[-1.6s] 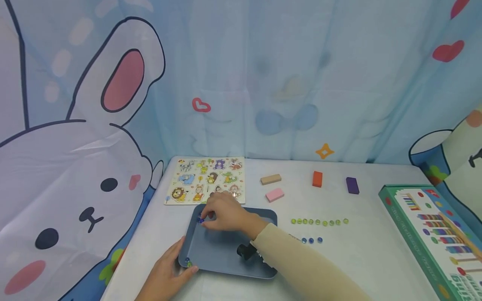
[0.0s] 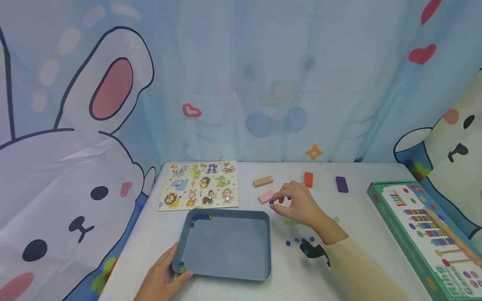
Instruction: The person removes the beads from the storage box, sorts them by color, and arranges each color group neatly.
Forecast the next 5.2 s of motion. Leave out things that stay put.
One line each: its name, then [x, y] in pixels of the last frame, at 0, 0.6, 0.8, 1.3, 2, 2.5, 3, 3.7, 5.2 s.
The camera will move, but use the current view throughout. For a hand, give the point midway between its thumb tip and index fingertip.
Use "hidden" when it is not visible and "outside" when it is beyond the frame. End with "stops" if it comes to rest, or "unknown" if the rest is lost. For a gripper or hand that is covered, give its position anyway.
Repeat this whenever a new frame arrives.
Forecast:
dark blue glass bead: [271, 201] [299, 212] [308, 218] [320, 231] [320, 238] stops
right hand: [279, 205] [305, 215] [315, 219] [326, 232] [327, 238] [319, 220] [271, 207] [211, 224] [192, 265]

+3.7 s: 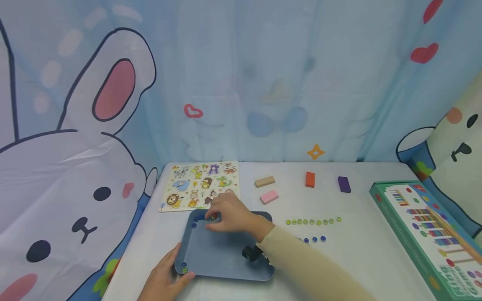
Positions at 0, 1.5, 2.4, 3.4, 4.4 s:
clear blue glass bead: [184, 265] [185, 264] [189, 256] [229, 207] [301, 205]
right hand: [214, 224] [194, 265] [197, 256] [235, 211] [307, 208]

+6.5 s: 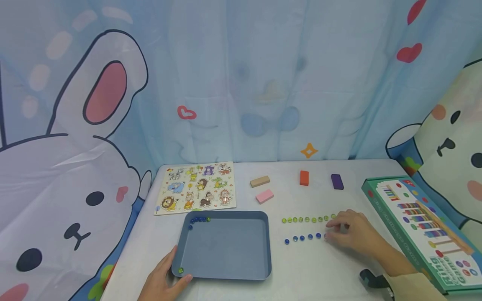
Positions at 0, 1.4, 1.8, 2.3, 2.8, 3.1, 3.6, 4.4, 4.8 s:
green glass bead: [181, 270] [181, 270] [181, 270] [181, 270] [181, 270] [183, 273] [188, 266] [210, 228] [228, 213]
right hand: [331, 231] [237, 213] [208, 232] [192, 261] [191, 271] [192, 272] [196, 266] [217, 229] [236, 216]

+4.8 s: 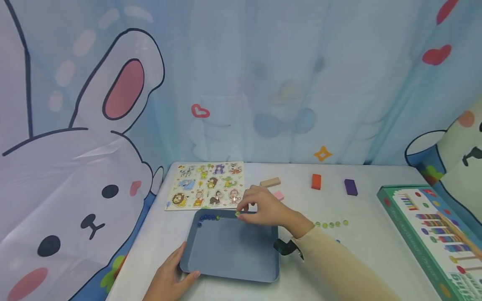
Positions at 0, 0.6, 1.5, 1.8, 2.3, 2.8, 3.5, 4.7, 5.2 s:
green glass bead: [237, 213] [271, 200] [333, 204] [346, 209] [353, 218] [352, 222] hidden [353, 222] [353, 222]
right hand: [245, 216] [280, 203] [340, 207] [352, 211] [360, 220] [360, 224] [354, 214] [246, 216] [222, 224]

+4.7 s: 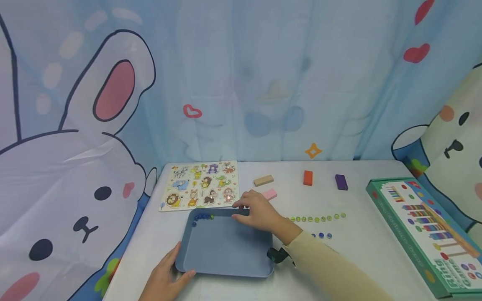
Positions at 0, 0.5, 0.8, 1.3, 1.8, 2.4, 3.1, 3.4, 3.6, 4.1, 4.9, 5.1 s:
blue glass bead: [194, 224] [194, 224] [194, 224] [194, 224] [195, 226] [196, 222] [232, 199] [258, 197] [276, 195] [313, 199] [337, 229] [337, 232]
right hand: [240, 213] [217, 222] [206, 226] [202, 225] [201, 227] [203, 220] [239, 200] [265, 198] [282, 197] [320, 200] [343, 231] [344, 235]

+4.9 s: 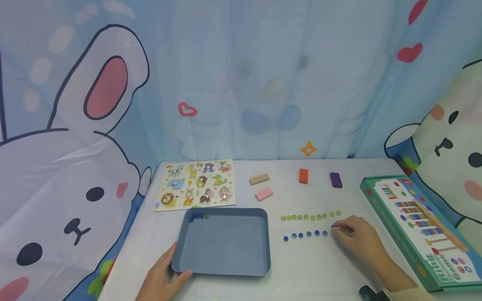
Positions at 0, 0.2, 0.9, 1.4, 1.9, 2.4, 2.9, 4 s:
right hand: [339, 229] [339, 232] [339, 227] [309, 211] [259, 204] [222, 212] [205, 222] [197, 222]

